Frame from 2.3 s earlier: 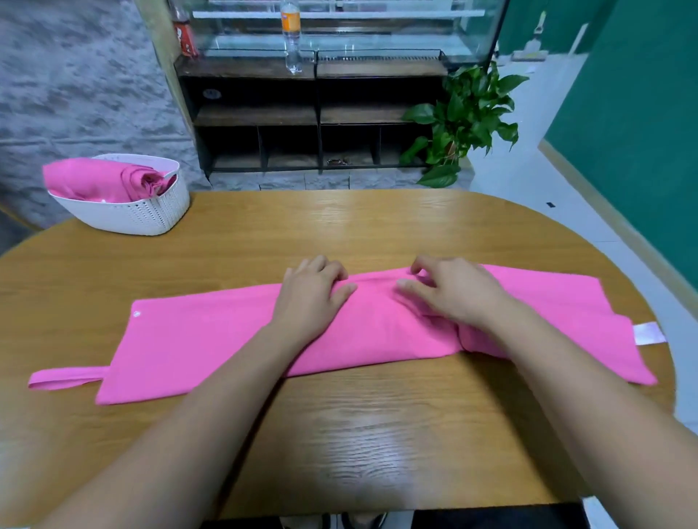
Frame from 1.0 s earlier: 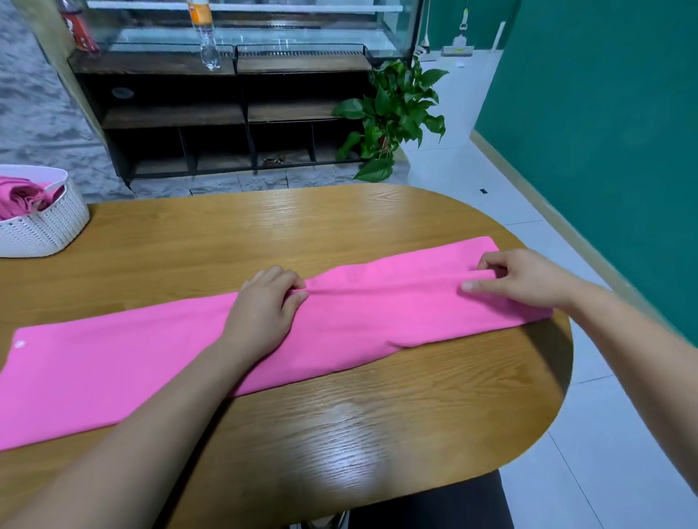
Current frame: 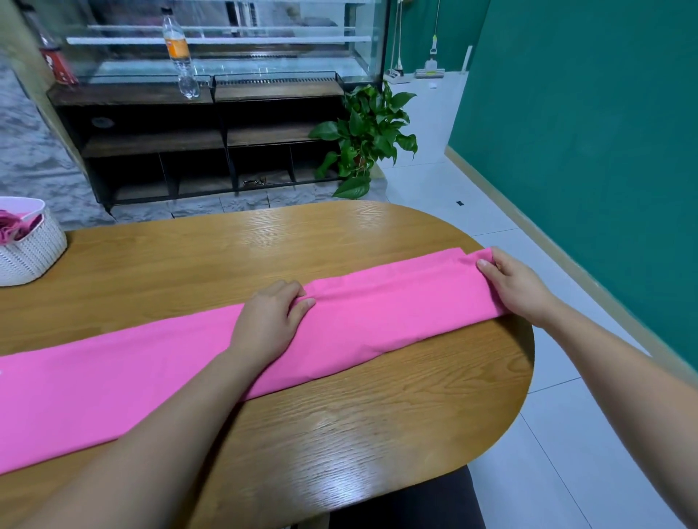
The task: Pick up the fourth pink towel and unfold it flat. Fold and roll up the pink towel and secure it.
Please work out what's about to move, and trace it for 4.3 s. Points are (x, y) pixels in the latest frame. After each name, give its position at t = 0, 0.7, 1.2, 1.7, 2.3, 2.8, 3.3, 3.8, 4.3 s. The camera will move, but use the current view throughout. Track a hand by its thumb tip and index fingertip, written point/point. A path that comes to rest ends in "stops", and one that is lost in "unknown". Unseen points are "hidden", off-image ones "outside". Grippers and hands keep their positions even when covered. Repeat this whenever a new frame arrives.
pink towel with strap: (311, 333) (301, 341) (293, 337) (310, 338) (314, 337) (318, 337) (251, 333) (288, 288) (291, 324)
left hand: (312, 299)/(300, 306) (299, 303)/(286, 308) (289, 296)/(271, 304) (302, 313)/(297, 313) (305, 347)/(305, 316) (312, 325)/(323, 297) (220, 312)/(230, 291) (224, 301)/(225, 290) (226, 302)/(222, 293)
right hand: (482, 258)/(468, 260) (473, 259)/(467, 258) (473, 257)/(474, 265) (469, 254)/(480, 262) (340, 317)/(332, 295) (343, 339)/(329, 301) (275, 347)/(257, 312) (263, 280)/(270, 254) (253, 293)/(259, 265)

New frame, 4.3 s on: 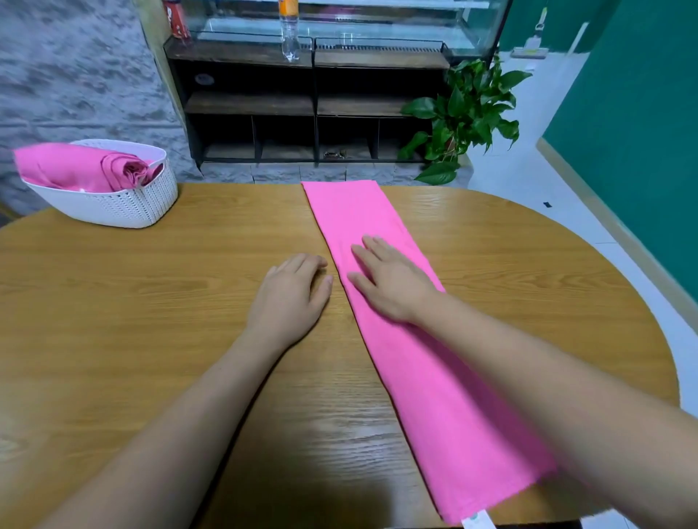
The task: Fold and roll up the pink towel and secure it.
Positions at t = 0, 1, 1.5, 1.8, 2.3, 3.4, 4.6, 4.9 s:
pink towel with strap: (384, 311) (353, 253) (356, 300) (357, 302) (359, 290) (351, 298) stops
left hand: (327, 278)/(322, 267) (327, 328)/(329, 287) (343, 399)/(348, 373) (352, 450)/(348, 410) (329, 386)/(329, 385) (317, 365)/(309, 363) (323, 387)/(326, 373) (317, 375)/(319, 373)
right hand: (352, 272)/(358, 244) (331, 284)/(326, 254) (371, 372)/(369, 331) (374, 381)/(372, 339) (372, 408)/(371, 372) (398, 368)/(400, 366) (380, 392)/(385, 386) (380, 379)/(385, 377)

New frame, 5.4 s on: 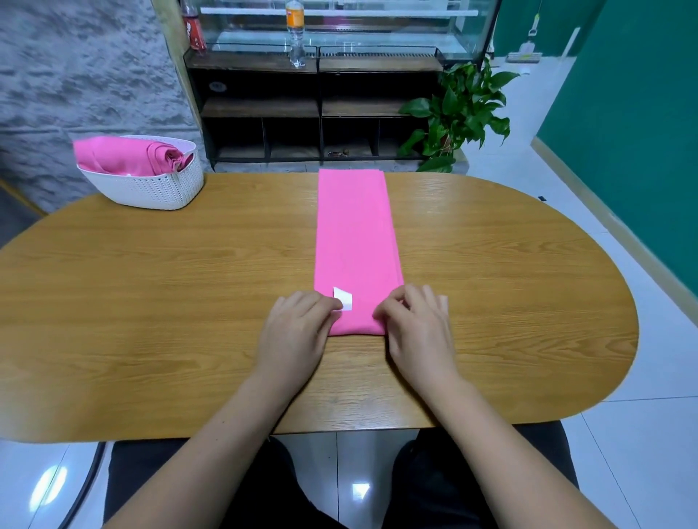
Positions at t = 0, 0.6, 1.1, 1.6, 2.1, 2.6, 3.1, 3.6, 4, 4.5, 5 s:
pink towel with strap: (357, 251) (355, 245) (356, 248) (357, 249) (356, 250) (356, 244) (354, 237) (355, 246) (355, 242) (354, 235) (353, 228)
left hand: (335, 313)/(334, 310) (335, 313)/(334, 304) (334, 304)/(332, 304) (345, 329)/(336, 307) (339, 304)/(335, 304) (346, 298)/(336, 299) (339, 293)/(334, 281) (331, 296)/(328, 299) (335, 285)/(329, 284) (341, 295)/(335, 273) (331, 263)/(330, 266)
right hand: (396, 319)/(384, 316) (378, 317)/(384, 311) (382, 307)/(391, 312) (378, 324)/(376, 313) (374, 312)/(381, 307) (376, 313)/(373, 307) (367, 293)/(373, 287) (371, 304)/(371, 290) (367, 317)/(365, 294) (362, 287)/(361, 272) (356, 275)/(357, 261)

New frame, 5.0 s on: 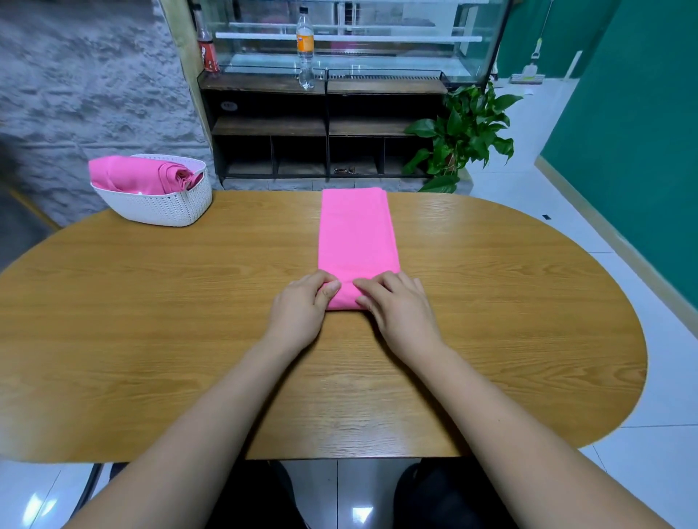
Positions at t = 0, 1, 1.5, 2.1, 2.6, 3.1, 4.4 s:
pink towel with strap: (358, 249) (361, 262) (363, 253) (364, 246) (362, 249) (369, 282) (372, 271)
left hand: (335, 284)/(334, 286) (348, 338)/(335, 308) (341, 287)/(329, 303) (340, 282)/(335, 280) (334, 263)/(324, 284) (330, 310)/(324, 322) (335, 281)/(336, 298)
right hand: (360, 296)/(360, 282) (359, 302)/(365, 298) (358, 307)/(369, 302) (358, 267)/(369, 274) (364, 284)/(371, 289) (360, 309)/(371, 322) (366, 287)/(375, 299)

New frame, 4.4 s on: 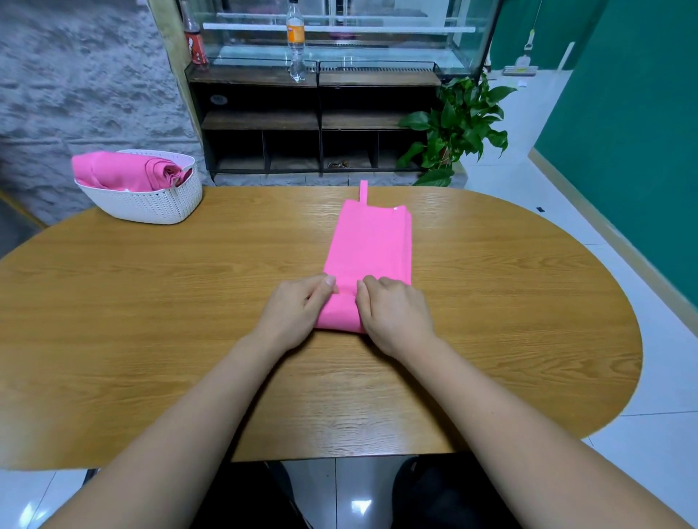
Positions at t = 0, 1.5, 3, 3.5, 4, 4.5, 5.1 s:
pink towel with strap: (368, 266) (370, 257) (364, 267) (364, 271) (362, 278) (363, 281) (359, 284)
left hand: (330, 278)/(331, 295) (346, 259)/(344, 275) (353, 270)/(342, 283) (351, 268)/(343, 285) (353, 275)/(340, 290) (351, 274)/(342, 291) (347, 278)/(337, 292)
right hand: (361, 283)/(371, 295) (373, 272)/(386, 278) (370, 271)/(384, 287) (368, 271)/(381, 282) (365, 268)/(378, 283) (367, 269)/(376, 282) (371, 278)/(379, 293)

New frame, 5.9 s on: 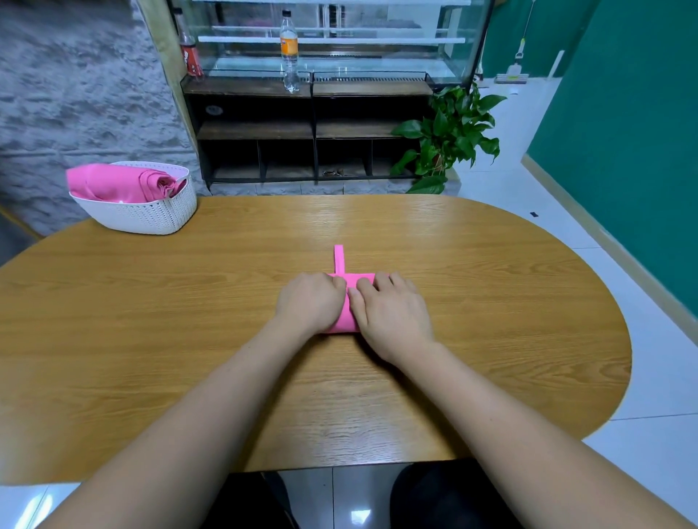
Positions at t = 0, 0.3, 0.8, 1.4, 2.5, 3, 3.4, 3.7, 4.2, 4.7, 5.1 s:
pink towel with strap: (347, 305) (348, 305) (347, 308) (350, 307) (349, 293) (341, 286) (356, 263) (379, 269) (381, 270) (370, 271) (374, 266)
left hand: (333, 276)/(328, 294) (337, 285)/(329, 298) (336, 272)/(333, 293) (334, 285)/(328, 290) (351, 285)/(337, 272) (346, 309)/(327, 265) (358, 288)/(331, 230) (351, 278)/(343, 250) (334, 280)/(323, 284) (307, 256)/(300, 260) (297, 250)/(310, 276)
right hand: (359, 289)/(374, 300) (352, 279)/(368, 294) (354, 283)/(369, 294) (351, 270)/(366, 288) (358, 260)/(367, 274) (342, 305)/(355, 270) (365, 300)/(374, 257) (362, 292)/(377, 271) (363, 290)/(378, 272) (361, 300)/(374, 279) (364, 292)/(380, 278)

